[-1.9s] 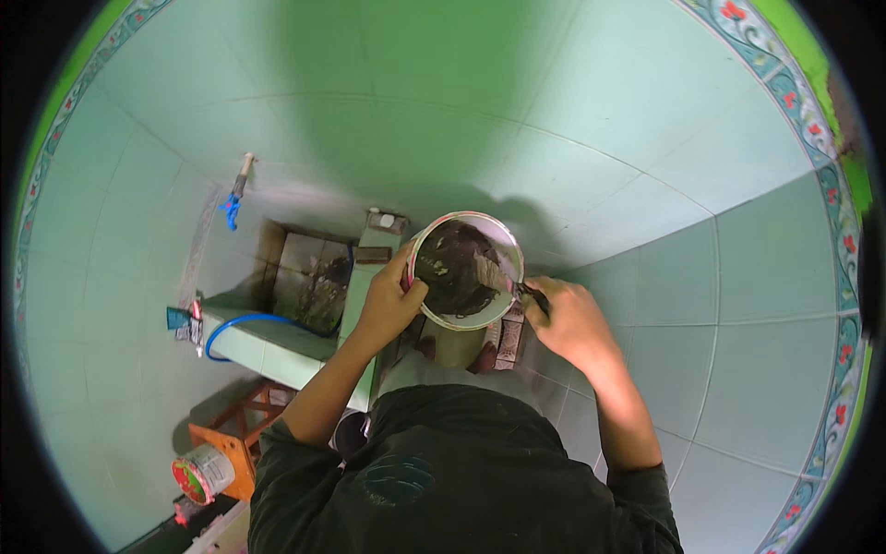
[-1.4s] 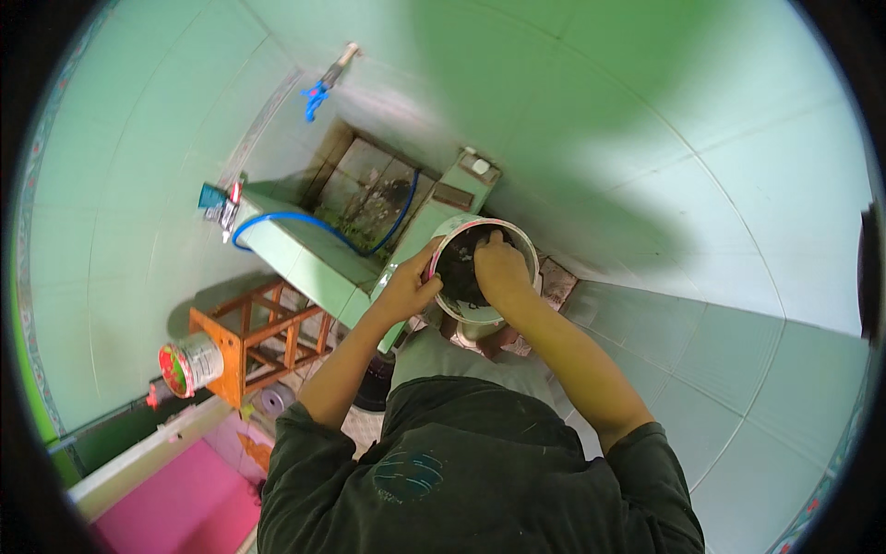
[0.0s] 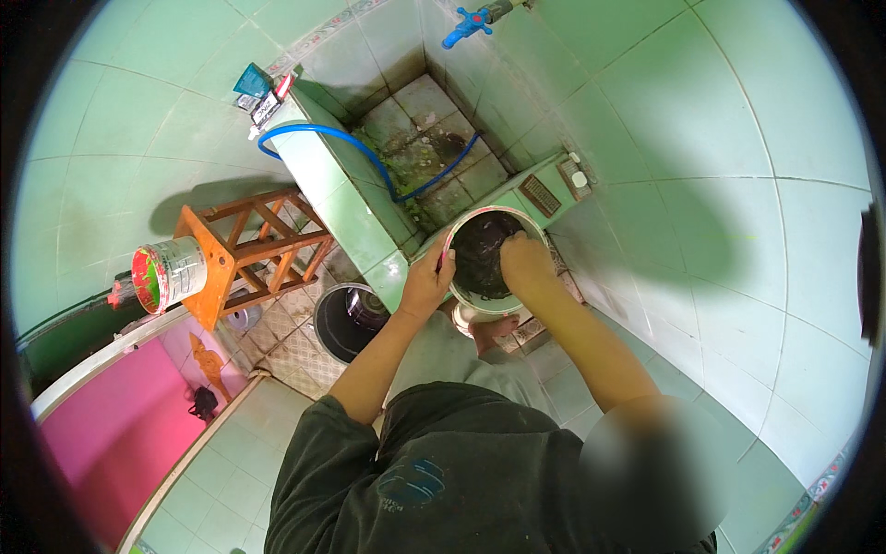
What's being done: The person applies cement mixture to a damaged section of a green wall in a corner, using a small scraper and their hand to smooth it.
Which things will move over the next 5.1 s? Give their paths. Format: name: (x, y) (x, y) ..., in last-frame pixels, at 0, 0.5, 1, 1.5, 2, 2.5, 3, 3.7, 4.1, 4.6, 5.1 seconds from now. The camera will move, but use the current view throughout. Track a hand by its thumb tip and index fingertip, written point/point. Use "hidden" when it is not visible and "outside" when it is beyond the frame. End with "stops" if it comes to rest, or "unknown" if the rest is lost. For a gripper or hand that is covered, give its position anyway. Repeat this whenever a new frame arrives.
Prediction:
small metal scraper: (503, 257) (492, 270) (482, 281) (481, 269) (472, 264) (473, 254) (488, 239) (479, 241) (487, 249) (518, 236) (510, 237)
right hand: (511, 259)/(511, 254) (493, 277)/(503, 270) (481, 279)/(491, 285) (477, 268)/(476, 280) (472, 262)/(468, 266) (471, 251)/(475, 264) (488, 242)/(490, 252) (485, 255)/(488, 247) (498, 269)/(500, 257) (514, 253)/(516, 246) (510, 261)/(510, 252)

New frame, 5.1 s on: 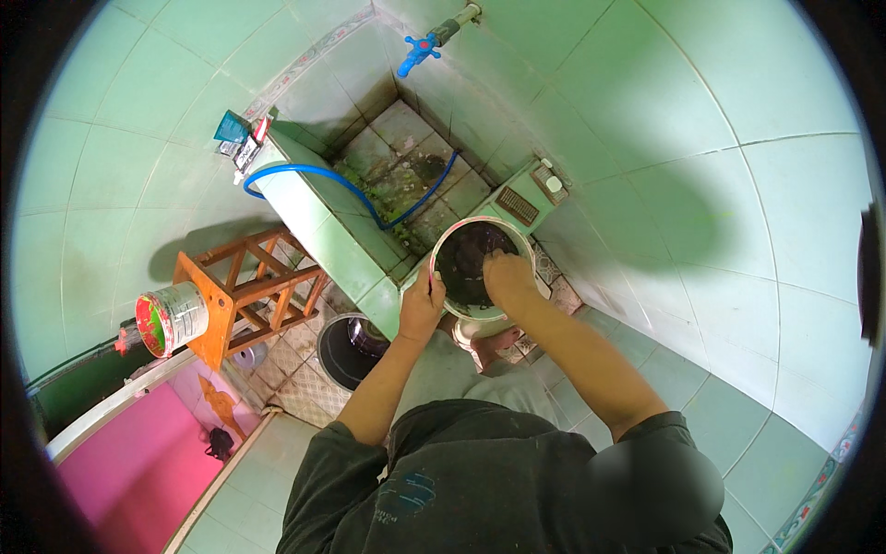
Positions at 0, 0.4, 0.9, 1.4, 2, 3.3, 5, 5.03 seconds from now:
small metal scraper: (491, 251) (473, 272) (470, 260) (469, 268) (488, 278) (815, 423) hidden hidden
left hand: (438, 274)/(434, 255) (439, 275)/(434, 255) (438, 274)/(434, 254) (433, 273)/(432, 253) (423, 277)/(420, 250) (512, 265)/(514, 253) unknown
right hand: (494, 273)/(494, 265) (483, 292)/(485, 286) (475, 272)/(473, 267) (489, 273)/(482, 267) (517, 290)/(509, 278) (780, 468)/(798, 444) unknown

